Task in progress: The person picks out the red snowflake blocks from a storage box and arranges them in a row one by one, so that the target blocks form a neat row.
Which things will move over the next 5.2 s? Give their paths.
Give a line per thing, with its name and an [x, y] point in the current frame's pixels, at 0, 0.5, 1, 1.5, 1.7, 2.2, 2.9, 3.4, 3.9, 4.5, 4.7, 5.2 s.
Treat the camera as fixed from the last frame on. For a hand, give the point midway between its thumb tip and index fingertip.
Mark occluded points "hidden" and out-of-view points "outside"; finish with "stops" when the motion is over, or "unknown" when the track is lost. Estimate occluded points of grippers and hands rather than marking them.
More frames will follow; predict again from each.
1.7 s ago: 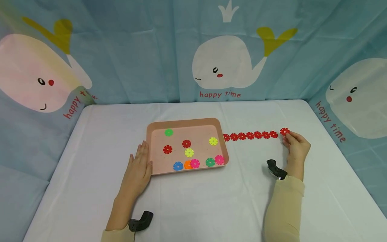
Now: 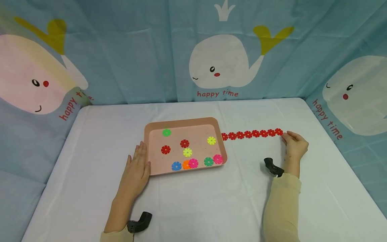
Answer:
red snowflake block: [184, 144] [184, 144] [184, 144] [184, 144] [184, 144] [184, 144] [184, 143] [185, 144] [184, 146] [185, 144] [192, 139] [204, 134]
right hand: [284, 132] [266, 122] [228, 121] [204, 130] [193, 136] [180, 141] [179, 144] [180, 145] [180, 147] [180, 147] [188, 142] [201, 136]

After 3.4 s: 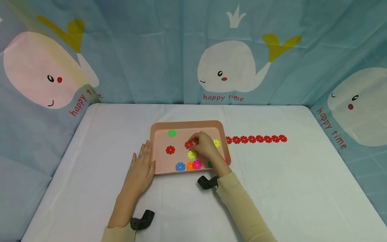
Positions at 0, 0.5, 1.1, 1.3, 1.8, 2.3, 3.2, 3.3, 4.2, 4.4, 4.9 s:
red snowflake block: [189, 145] [189, 146] [190, 145] [197, 141] [210, 136] [223, 129] [247, 126] [249, 126] [264, 129] [266, 129] [283, 134]
right hand: [185, 146] [185, 148] [185, 147] [193, 143] [206, 137] [221, 130] [246, 127] [247, 127] [262, 130] [266, 131] [283, 134]

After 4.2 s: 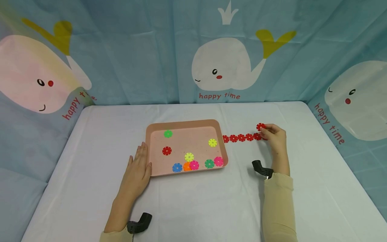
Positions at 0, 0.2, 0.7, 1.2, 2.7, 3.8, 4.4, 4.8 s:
red snowflake block: [261, 126] [263, 127] [280, 131] [286, 134] [290, 132] [288, 135] stops
right hand: [259, 128] [263, 128] [280, 131] [286, 134] [291, 131] [294, 134] [285, 130] [244, 126]

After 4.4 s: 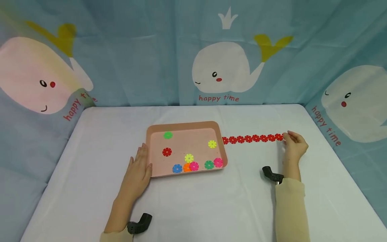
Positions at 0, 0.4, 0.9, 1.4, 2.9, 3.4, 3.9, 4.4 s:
red snowflake block: [167, 152] [167, 152] [167, 152] [167, 152] [167, 151] [169, 148] [175, 142] [183, 138]
right hand: [283, 132] [244, 127] [212, 132] [189, 139] [162, 153] [165, 150] [170, 144] [178, 138]

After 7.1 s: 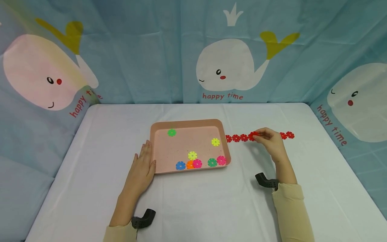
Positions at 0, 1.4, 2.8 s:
red snowflake block: [255, 135] [282, 136] [300, 136]
right hand: [252, 135] [283, 138] [300, 135]

